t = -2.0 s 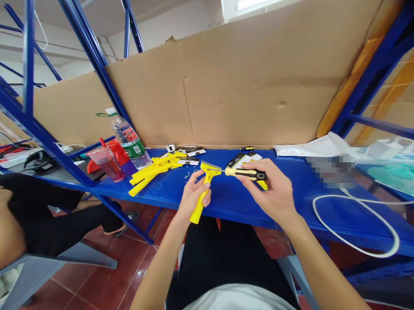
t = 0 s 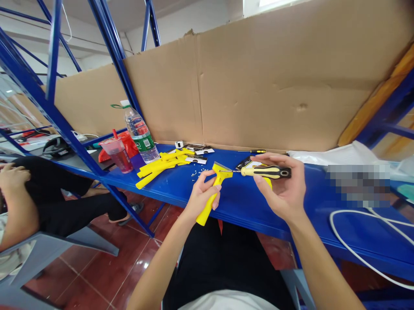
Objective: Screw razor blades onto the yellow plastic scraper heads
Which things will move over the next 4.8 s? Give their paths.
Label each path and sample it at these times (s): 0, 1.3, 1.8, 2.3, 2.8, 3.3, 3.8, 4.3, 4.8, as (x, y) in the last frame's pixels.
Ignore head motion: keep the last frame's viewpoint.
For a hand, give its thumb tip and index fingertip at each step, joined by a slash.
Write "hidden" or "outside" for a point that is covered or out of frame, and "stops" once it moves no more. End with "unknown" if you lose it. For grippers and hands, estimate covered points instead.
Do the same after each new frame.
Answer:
yellow plastic scraper: (215, 189) (214, 188) (214, 188) (213, 188) (185, 176) (172, 173) (179, 175) stops
black and yellow screwdriver: (260, 171) (259, 173) (258, 173) (259, 173) (251, 169) (211, 185) (207, 186) (207, 184) (230, 174)
left hand: (224, 186)/(216, 175) (222, 185)/(214, 174) (222, 185)/(214, 175) (221, 185)/(213, 176) (194, 172)/(185, 161) (176, 169)/(166, 152) (184, 169)/(175, 155) (185, 169)/(177, 159) (185, 171)/(179, 158)
right hand: (252, 176)/(269, 161) (253, 174)/(265, 163) (249, 176)/(260, 168) (250, 170)/(264, 166) (247, 172)/(255, 163) (215, 190)/(210, 182) (212, 192)/(205, 183) (214, 190)/(206, 183) (233, 178)/(229, 170)

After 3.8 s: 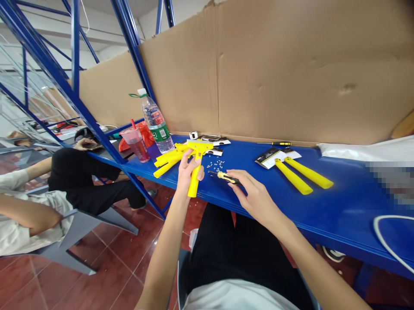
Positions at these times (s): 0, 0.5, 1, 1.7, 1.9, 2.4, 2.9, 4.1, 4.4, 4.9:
yellow plastic scraper: (196, 165) (197, 165) (199, 166) (221, 175) (222, 177) (220, 177) (219, 175) (219, 175) (219, 175) (227, 185)
black and yellow screwdriver: (226, 177) (226, 176) (252, 166) (295, 154) (290, 157) (278, 162) (296, 188) (287, 182) (293, 178) (314, 169)
small silver screw: hidden hidden (228, 159) (253, 144) (248, 150) (259, 193) hidden (256, 199) (256, 194) (265, 181)
left hand: (202, 160)/(192, 145) (202, 160)/(194, 149) (202, 162)/(197, 148) (223, 168)/(225, 157) (225, 168)/(228, 158) (224, 167)/(225, 157) (222, 166)/(220, 157) (222, 166)/(221, 153) (222, 167)/(222, 157) (232, 174)/(233, 168)
right hand: (231, 184)/(224, 175) (233, 182)/(225, 174) (256, 171)/(252, 161) (296, 162)/(298, 148) (291, 165)/(292, 151) (279, 167)/(278, 158) (297, 181)/(301, 176) (286, 177)/(288, 171) (293, 173)/(296, 167) (315, 164)/(321, 158)

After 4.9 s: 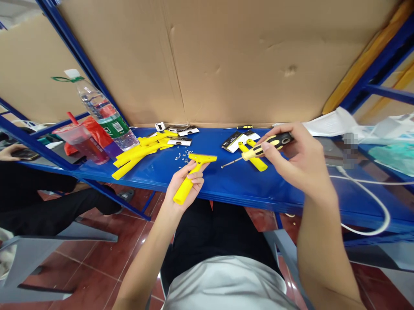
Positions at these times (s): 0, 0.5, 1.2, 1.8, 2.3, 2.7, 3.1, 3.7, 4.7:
yellow plastic scraper: (192, 176) (205, 181) (204, 180) (203, 177) (197, 173) stops
black and yellow screwdriver: (261, 149) (265, 145) (266, 145) (266, 144) (266, 141) (256, 145) stops
left hand: (197, 164)/(197, 157) (209, 170)/(213, 159) (210, 169)/(212, 157) (207, 167)/(208, 156) (200, 163)/(196, 149) (202, 164)/(196, 149) (203, 164)/(197, 151) stops
right hand: (261, 145)/(266, 138) (263, 142)/(271, 135) (263, 142)/(270, 134) (265, 142)/(273, 133) (261, 148)/(275, 130) (253, 150)/(260, 135) (252, 151)/(259, 136) (250, 153)/(260, 128) (244, 153)/(264, 127)

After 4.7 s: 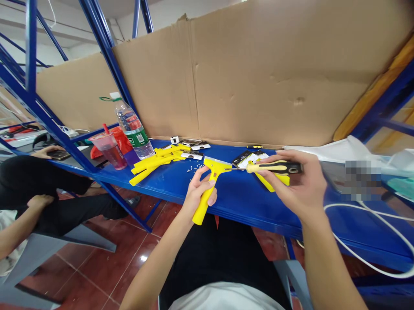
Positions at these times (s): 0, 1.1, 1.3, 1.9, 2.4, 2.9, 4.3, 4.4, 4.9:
right hand: (257, 173)/(276, 151) (259, 168)/(273, 153) (257, 170)/(271, 152) (257, 170)/(273, 153) (255, 169)/(270, 154) (254, 171)/(270, 155) (255, 171)/(273, 152) (256, 169)/(274, 153) (256, 168)/(267, 156)

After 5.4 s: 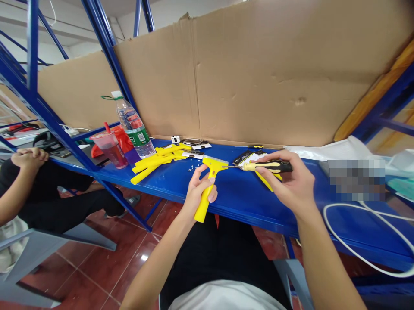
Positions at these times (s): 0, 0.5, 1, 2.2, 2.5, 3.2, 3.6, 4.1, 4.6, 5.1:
yellow plastic scraper: (209, 184) (209, 184) (209, 185) (208, 186) (207, 186) (186, 179) (188, 179) (190, 180) (160, 167) (124, 165)
black and yellow screwdriver: (263, 167) (261, 165) (263, 166) (265, 169) (264, 170) (290, 161) (285, 160) (281, 161) (266, 160) (216, 141)
left hand: (217, 179)/(209, 166) (217, 179)/(209, 166) (217, 180)/(210, 168) (215, 181)/(207, 170) (215, 181)/(206, 171) (188, 175)/(188, 158) (190, 176)/(188, 161) (199, 175)/(194, 163) (167, 163)/(158, 153) (128, 161)/(117, 151)
right hand: (256, 167)/(264, 160) (255, 169)/(264, 159) (255, 168)/(266, 161) (253, 165)/(267, 167) (253, 163)/(266, 170) (286, 149)/(293, 156) (282, 150)/(289, 157) (276, 151)/(284, 158) (257, 162)/(263, 154) (214, 139)/(215, 142)

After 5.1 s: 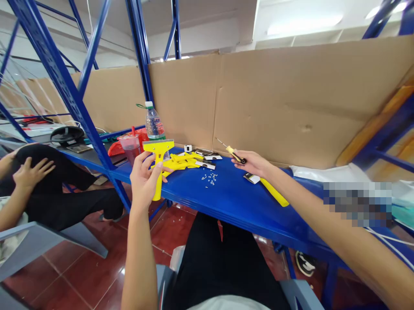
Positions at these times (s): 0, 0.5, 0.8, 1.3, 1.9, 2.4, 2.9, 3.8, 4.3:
yellow plastic scraper: (158, 165) (147, 164) (147, 164) (153, 162) (188, 166) (194, 165) (181, 174) (192, 167) (212, 174)
black and yellow screwdriver: (234, 154) (207, 145) (207, 150) (210, 144) (242, 169) (242, 174) (252, 178) (236, 207) (242, 198)
black and white packaging card: hidden hidden hidden (204, 149) (231, 174) (230, 171) (245, 159) (221, 181) (223, 180)
left hand: (164, 162)/(152, 152) (152, 162)/(141, 153) (151, 162)/(141, 153) (154, 159)/(146, 151) (190, 162)/(183, 155) (193, 162)/(187, 155) (186, 168)/(180, 157) (189, 159)/(189, 152) (211, 168)/(208, 162)
right hand: (232, 151)/(232, 154) (204, 149)/(207, 147) (207, 154)/(209, 152) (211, 146)/(212, 146) (237, 171)/(242, 172) (238, 179)/(243, 176) (251, 170)/(255, 175) (234, 192)/(231, 199) (235, 187)/(241, 194)

